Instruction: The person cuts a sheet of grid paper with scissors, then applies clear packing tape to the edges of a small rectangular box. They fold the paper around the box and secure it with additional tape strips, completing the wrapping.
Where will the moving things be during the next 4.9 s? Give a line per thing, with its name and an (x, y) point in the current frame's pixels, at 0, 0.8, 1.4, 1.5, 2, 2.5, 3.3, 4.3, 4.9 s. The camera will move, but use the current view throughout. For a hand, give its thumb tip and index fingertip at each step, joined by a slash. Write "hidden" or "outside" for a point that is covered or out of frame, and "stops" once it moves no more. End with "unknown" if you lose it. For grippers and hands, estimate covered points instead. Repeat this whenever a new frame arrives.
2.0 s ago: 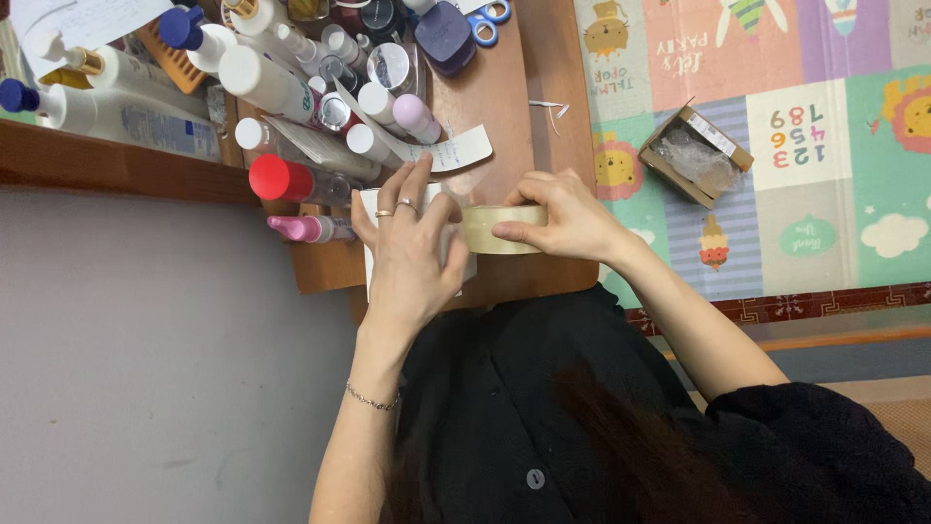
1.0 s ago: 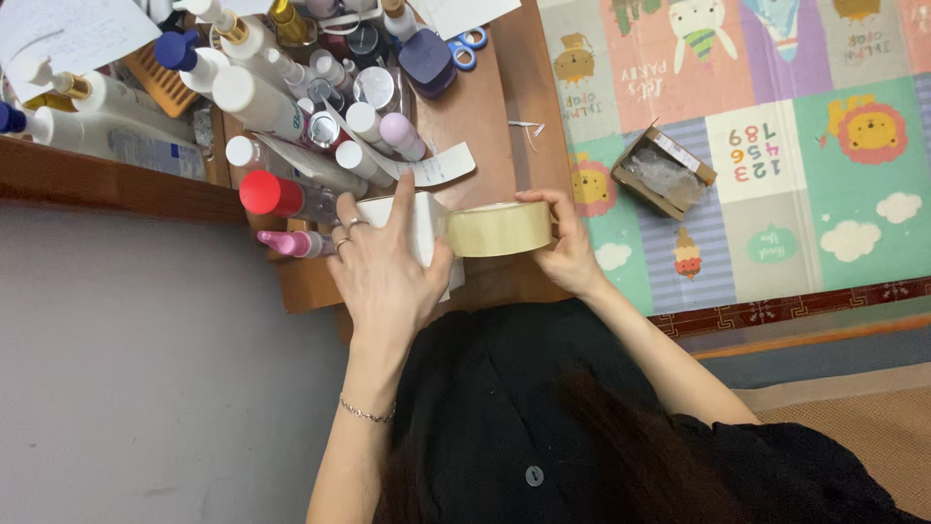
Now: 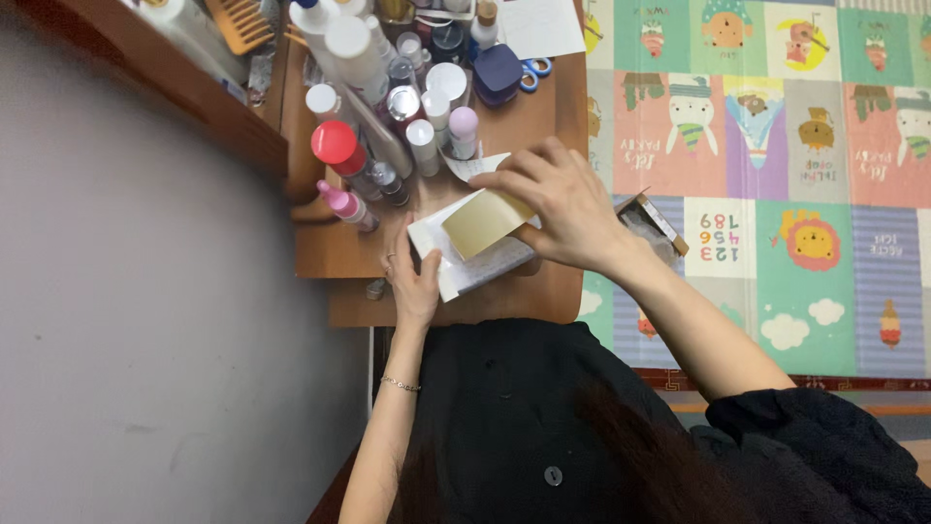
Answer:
roll of clear packing tape: (487, 221) (487, 219) (509, 213) (512, 213) (497, 208) (513, 210) (518, 207) (519, 199) (516, 96)
small rectangular box covered in paper: (476, 250) (498, 260) stops
blue-handled scissors: (524, 71) (524, 71) (549, 72) (550, 71) (553, 90) (618, 328) (496, 298) (496, 291) (583, 201)
left hand: (438, 249)/(408, 211) (495, 255)/(465, 189) (500, 253)/(483, 201) (503, 252)/(484, 201) (490, 250)/(472, 198) (509, 247)/(486, 198) (513, 243)/(490, 197) (518, 231)/(488, 192) (508, 95)/(485, 63)
right hand: (519, 224)/(476, 178) (514, 229)/(471, 174) (547, 85)/(560, 75) (550, 83)/(566, 70) (566, 104)/(579, 83) (605, 342)/(599, 312) (487, 317)/(515, 300) (490, 308)/(518, 291) (570, 229)/(592, 195)

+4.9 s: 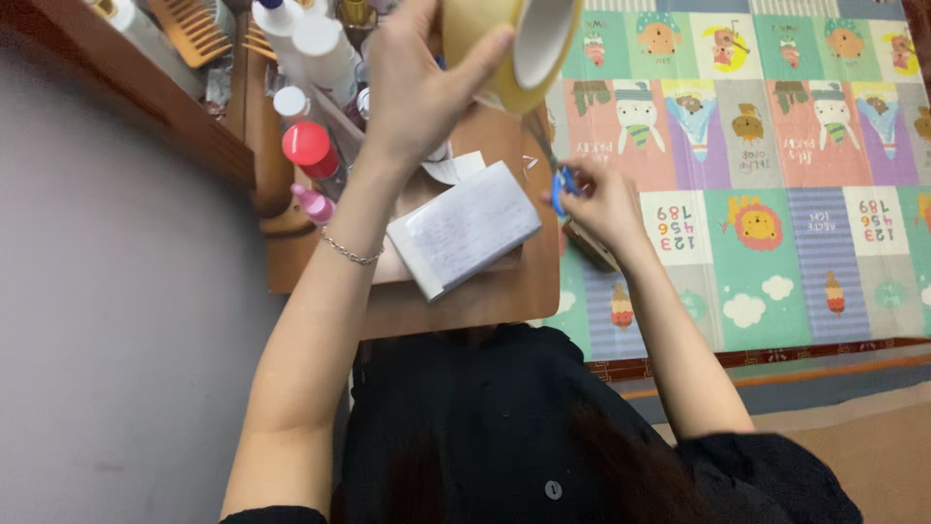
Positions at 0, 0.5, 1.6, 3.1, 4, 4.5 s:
roll of clear packing tape: (512, 41) outside (605, 117) (661, 79) (618, 145) (573, 199)
small rectangular box covered in paper: (465, 230) (465, 230) (472, 236) (479, 224) (438, 215) (455, 222)
blue-handled scissors: (556, 172) (503, 151) hidden (539, 137) stops
left hand: (506, 37)/(482, 12) (536, 52)/(496, 19) (468, 262)/(433, 222) (491, 280)/(470, 165) (485, 259)/(359, 220) (452, 294)/(453, 154)
right hand: (546, 198)/(563, 168) (514, 175)/(514, 157) (588, 166)/(523, 143) (615, 138)/(573, 116) (608, 180)/(578, 166) (569, 215)/(546, 204)

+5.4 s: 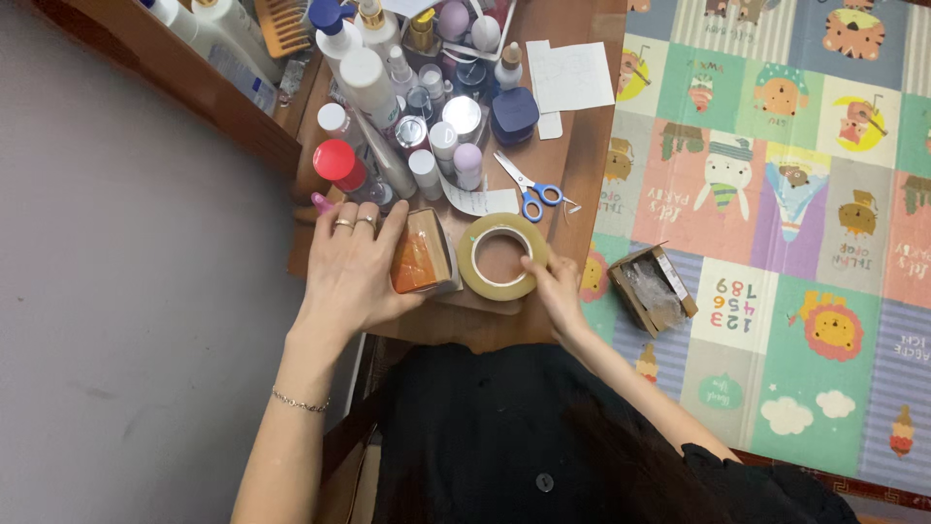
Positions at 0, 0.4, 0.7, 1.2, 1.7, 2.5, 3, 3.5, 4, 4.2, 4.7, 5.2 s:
small rectangular box covered in paper: (410, 253) (409, 259) (402, 271) (380, 285) (380, 285) (380, 285) (380, 285) (380, 285) hidden hidden hidden hidden
sheet of grid paper with handwriting: (573, 77) (573, 77) (573, 77) (601, 56) (440, 236) (394, 296) (394, 286) (373, 275) (365, 278) (373, 273) (394, 266) (387, 267)
left hand: (420, 296)/(399, 203) (442, 295)/(393, 201) (431, 308)/(358, 208) (369, 283)/(313, 231) (441, 260)/(452, 206) (351, 280)/(349, 261) (373, 271)/(375, 254) (358, 276)/(337, 250) (391, 270)/(338, 241) (392, 270)/(353, 247) (389, 268)/(386, 255) (389, 269)/(382, 255)
right hand: (528, 263)/(530, 251) (568, 216)/(571, 221) (623, 105)/(627, 113) (676, 78)/(682, 74) (583, 149)/(591, 163) (449, 276)/(429, 244) (446, 283)/(424, 249) (464, 241)/(463, 227) (458, 251)/(459, 194) (467, 239)/(469, 201) (472, 235)/(472, 215) (469, 231)/(467, 189)

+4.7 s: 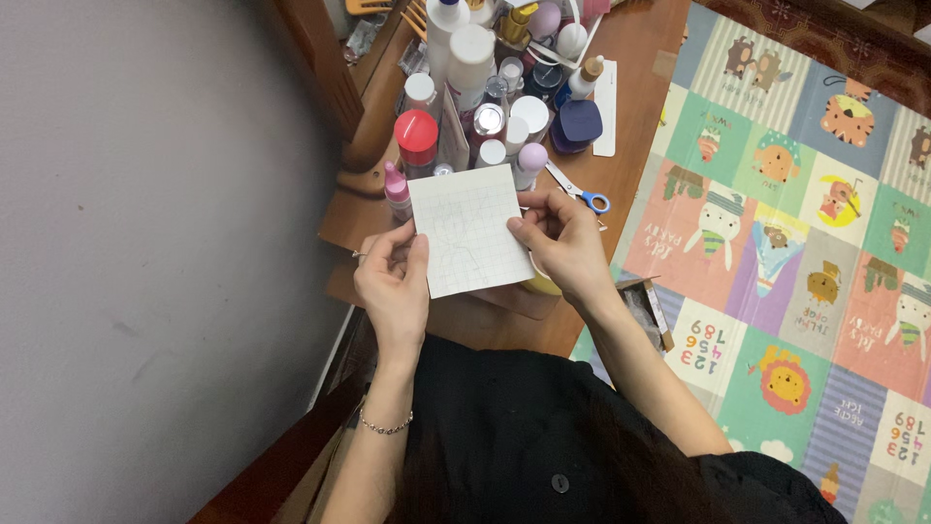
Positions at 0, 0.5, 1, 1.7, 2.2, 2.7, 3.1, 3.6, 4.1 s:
small rectangular box covered in paper: hidden hidden hidden hidden hidden hidden (486, 246) (496, 269) (494, 264)
sheet of grid paper with handwriting: (471, 231) (470, 230) (470, 233) (471, 240) (466, 237) (455, 239) (456, 231) (473, 266) (462, 263)
left hand: (423, 238)/(419, 225) (426, 240)/(419, 224) (430, 246)/(444, 196) (485, 249)/(435, 205) (511, 252)/(464, 182) (517, 270)/(462, 187) (514, 251)/(459, 183) (464, 235)/(454, 220) (457, 247)/(425, 207)
right hand: (510, 224)/(512, 205) (512, 219)/(517, 178) (509, 222)/(493, 182) (504, 210)/(489, 193) (500, 211)/(487, 192) (497, 228)/(487, 191) (503, 214)/(495, 175) (502, 239)/(494, 214) (500, 233)/(493, 210)

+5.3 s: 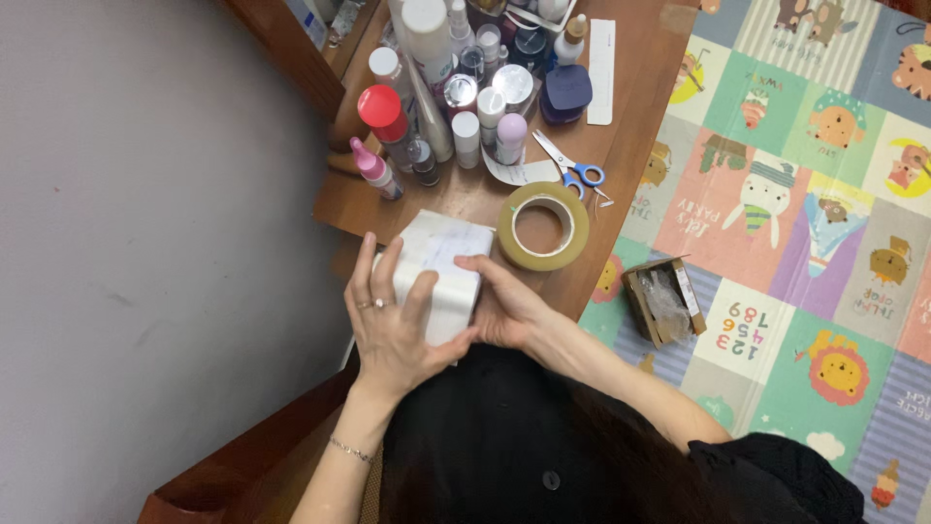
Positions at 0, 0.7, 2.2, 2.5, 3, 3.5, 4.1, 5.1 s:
roll of clear packing tape: (543, 227) (543, 227) (547, 228) (565, 219) (608, 239) (618, 248) (626, 253) (721, 253)
small rectangular box covered in paper: (444, 272) (433, 257) (457, 223) (501, 215) (578, 207) (613, 211) (618, 222) (618, 222)
sheet of grid paper with handwriting: (433, 291) (397, 284) (421, 208) (489, 196) (596, 201) (625, 199) (627, 211) (627, 211)
left hand: (478, 327)/(433, 273) (403, 295)/(341, 256) (425, 251)/(398, 161) (466, 250)/(460, 154) (494, 247)/(504, 157) (489, 229)/(515, 165) (492, 228)/(510, 156) (625, 256)/(635, 225)
right hand: (462, 257)/(433, 261) (452, 278)/(484, 244) (517, 273)/(537, 245) (545, 271)/(549, 254) (583, 287)/(576, 276) (581, 294)/(574, 280) (584, 300)/(579, 286) (623, 328)/(619, 285)

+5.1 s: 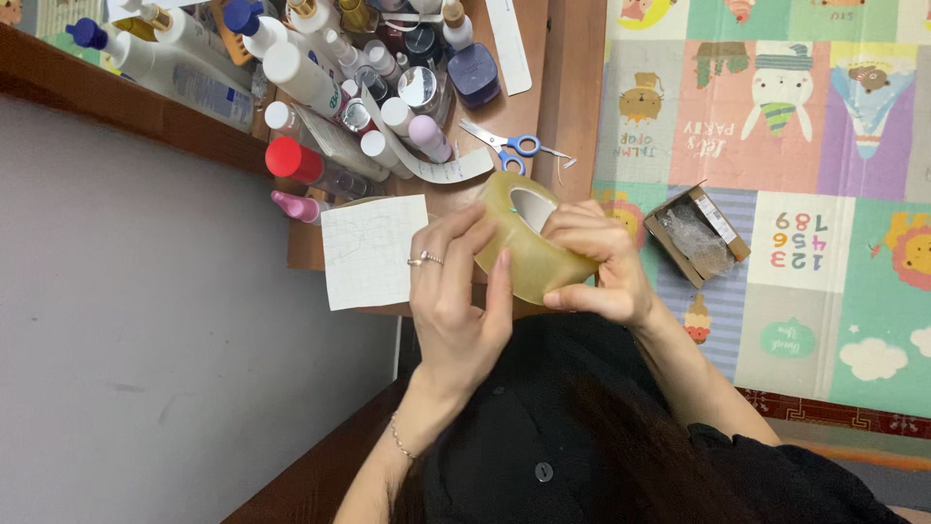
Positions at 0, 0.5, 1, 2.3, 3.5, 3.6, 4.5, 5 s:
roll of clear packing tape: (534, 237) (536, 249) (555, 278) (533, 255) (504, 263) (492, 259) (439, 242) (432, 240)
small rectangular box covered in paper: (393, 256) (393, 256) (393, 256) (436, 256) (423, 254) (419, 254) (415, 262) (409, 266)
left hand: (501, 249)/(487, 220) (497, 249)/(486, 248) (531, 269)/(526, 265) (411, 259)/(387, 213) (421, 251)/(398, 220) (421, 253)/(407, 226) (428, 256)/(425, 234) (433, 257)/(427, 244)
right hand: (556, 311)/(552, 264) (551, 321)/(555, 275) (536, 304)/(523, 239) (532, 232)/(534, 201) (510, 224)/(509, 208) (493, 225)/(494, 207) (429, 252)/(428, 200) (418, 273)/(412, 225)

